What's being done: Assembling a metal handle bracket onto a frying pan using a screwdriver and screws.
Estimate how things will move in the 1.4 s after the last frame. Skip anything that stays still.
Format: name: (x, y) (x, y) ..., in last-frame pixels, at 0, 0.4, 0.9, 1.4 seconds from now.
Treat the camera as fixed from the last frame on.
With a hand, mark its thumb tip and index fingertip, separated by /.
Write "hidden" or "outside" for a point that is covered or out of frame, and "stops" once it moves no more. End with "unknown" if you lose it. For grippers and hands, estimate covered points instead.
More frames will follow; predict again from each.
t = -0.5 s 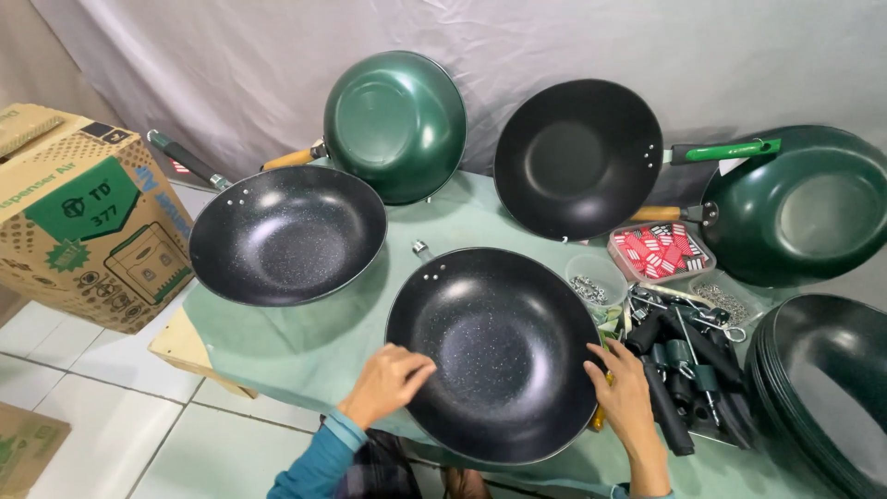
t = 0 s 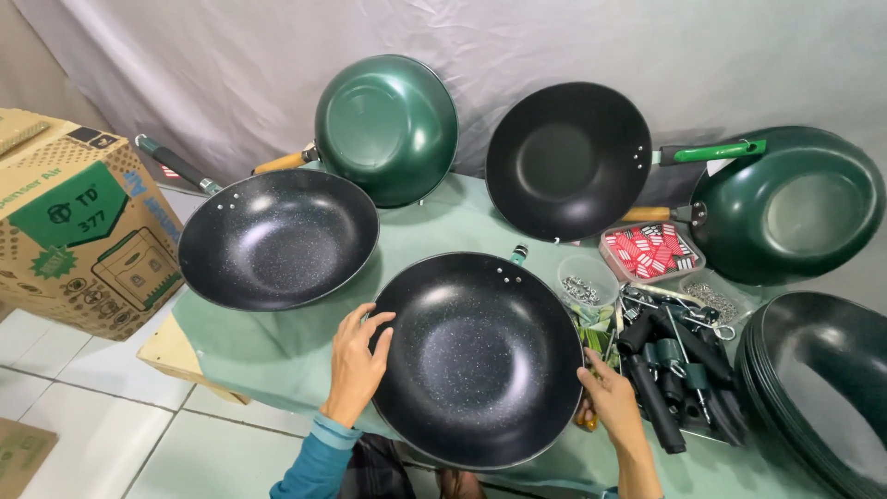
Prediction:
black speckled wok without a handle: (475, 359) (471, 357) (462, 346) (455, 331)
left hand: (388, 331)/(392, 316) (390, 342)/(388, 323) (388, 351)/(385, 329) (415, 334)/(412, 314)
right hand: (579, 371)/(586, 348) (565, 412)/(566, 448) (559, 379)/(552, 372) (572, 394)/(562, 381)

